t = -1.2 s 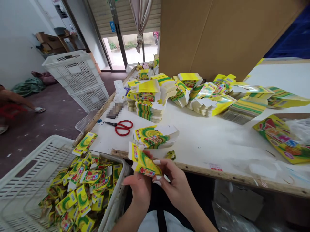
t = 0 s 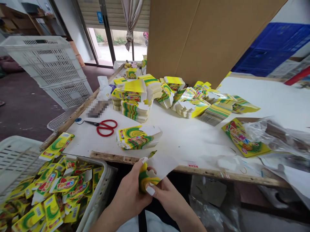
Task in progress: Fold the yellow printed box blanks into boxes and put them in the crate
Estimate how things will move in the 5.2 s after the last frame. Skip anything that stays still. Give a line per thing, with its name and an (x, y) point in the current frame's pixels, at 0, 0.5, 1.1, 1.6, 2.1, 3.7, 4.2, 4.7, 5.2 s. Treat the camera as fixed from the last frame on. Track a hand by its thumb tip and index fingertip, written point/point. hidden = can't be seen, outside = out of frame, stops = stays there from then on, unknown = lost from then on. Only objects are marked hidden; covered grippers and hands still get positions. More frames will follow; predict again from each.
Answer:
yellow printed box blank: (153, 173) (153, 177) (146, 176) (145, 173) (142, 171) hidden hidden hidden hidden
yellow printed box blank: hidden hidden hidden hidden hidden (129, 164) (137, 180) (145, 177) (141, 175)
left hand: (148, 189)/(146, 159) (150, 193)/(149, 161) (149, 188)/(154, 172) (145, 183)/(140, 161) (142, 182)/(139, 157) unknown
right hand: (147, 182)/(139, 169) (168, 168)/(149, 164) (149, 182)/(145, 161) (155, 177)/(145, 179) (153, 175)/(145, 174) (137, 170)/(132, 168) (147, 180)/(138, 185) (144, 171)/(138, 157) (149, 178)/(138, 163)

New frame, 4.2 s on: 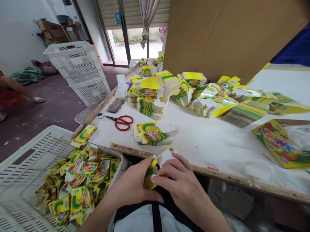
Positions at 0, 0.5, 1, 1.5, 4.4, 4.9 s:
yellow printed box blank: (155, 171) (162, 171) (158, 169) (156, 165) hidden hidden
yellow printed box blank: hidden hidden hidden hidden (142, 160) (162, 164)
left hand: (161, 197)/(157, 155) (157, 182)/(160, 160) (153, 180)/(154, 159) (153, 176)/(153, 154) unknown
right hand: (165, 173)/(156, 176) (162, 164)/(155, 151) (165, 172)/(155, 156) (164, 171)/(158, 163) (159, 163)/(150, 161) (164, 171)/(150, 152)

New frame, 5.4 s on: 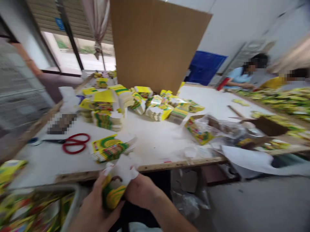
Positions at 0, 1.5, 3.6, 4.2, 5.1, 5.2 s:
yellow printed box blank: (116, 184) (57, 213) hidden hidden hidden hidden
yellow printed box blank: hidden (106, 147) (109, 186) (123, 188) (119, 190) (116, 190)
left hand: (117, 197)/(109, 172) (58, 229)/(63, 206) (88, 186)/(96, 179) (124, 212)/(118, 176) (115, 203)/(117, 175) (111, 202)/(111, 179)
right hand: (120, 172)/(103, 177) (114, 166)/(111, 150) (124, 181)/(112, 187) (129, 178)/(128, 159) (122, 189)/(112, 177) (122, 188)/(113, 176)

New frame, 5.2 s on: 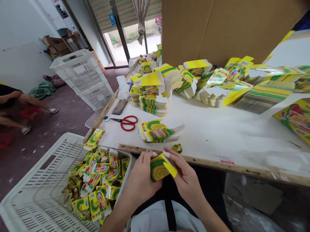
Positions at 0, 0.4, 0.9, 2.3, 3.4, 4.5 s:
yellow printed box blank: hidden hidden (155, 128) (153, 159) (165, 177) (114, 167)
left hand: (158, 175)/(157, 156) (159, 176)/(154, 154) (117, 175)/(115, 164) (144, 160)/(151, 154) (169, 193)/(167, 173) (118, 176)/(115, 162)
right hand: (168, 168)/(160, 155) (166, 173)/(157, 170) (167, 134)/(163, 125) (159, 171)/(156, 164) (164, 179)/(160, 155) (162, 143)/(159, 130)

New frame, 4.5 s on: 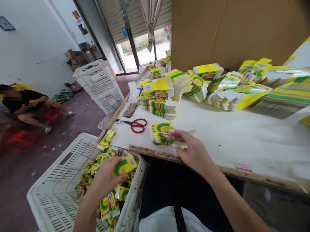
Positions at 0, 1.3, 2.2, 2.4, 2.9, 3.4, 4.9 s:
yellow printed box blank: (164, 130) (145, 169) (169, 177) (174, 179) (167, 176) (169, 171) hidden
left hand: (129, 174)/(126, 161) (152, 172)/(148, 165) unknown
right hand: (172, 145)/(168, 133) (159, 182)/(153, 177) (176, 171)/(179, 148) (171, 167)/(164, 156) (171, 179)/(160, 162) (175, 181)/(167, 179) (145, 169)/(146, 152)

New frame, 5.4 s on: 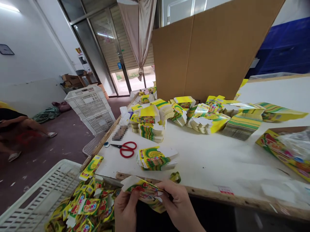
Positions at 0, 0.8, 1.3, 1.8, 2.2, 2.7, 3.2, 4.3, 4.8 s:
yellow printed box blank: (144, 191) (161, 213) (153, 205) (150, 205) hidden hidden hidden hidden hidden
yellow printed box blank: hidden hidden hidden hidden (152, 153) (126, 195) (148, 192) (156, 207) (154, 201)
left hand: (134, 188)/(137, 184) (161, 231)/(161, 200) (157, 218)/(149, 187) (147, 214)/(149, 185) (135, 211)/(133, 193) (112, 192)/(132, 182) (132, 192)/(134, 178) (162, 218)/(154, 188) (153, 218)/(152, 184)
right hand: (160, 190)/(153, 192) (158, 203)/(150, 185) (163, 216)/(149, 212) (157, 216)/(147, 191) (164, 158)/(157, 151) (136, 229)/(139, 199) (164, 192)/(156, 196) (162, 212)/(147, 192) (161, 213)/(151, 208)

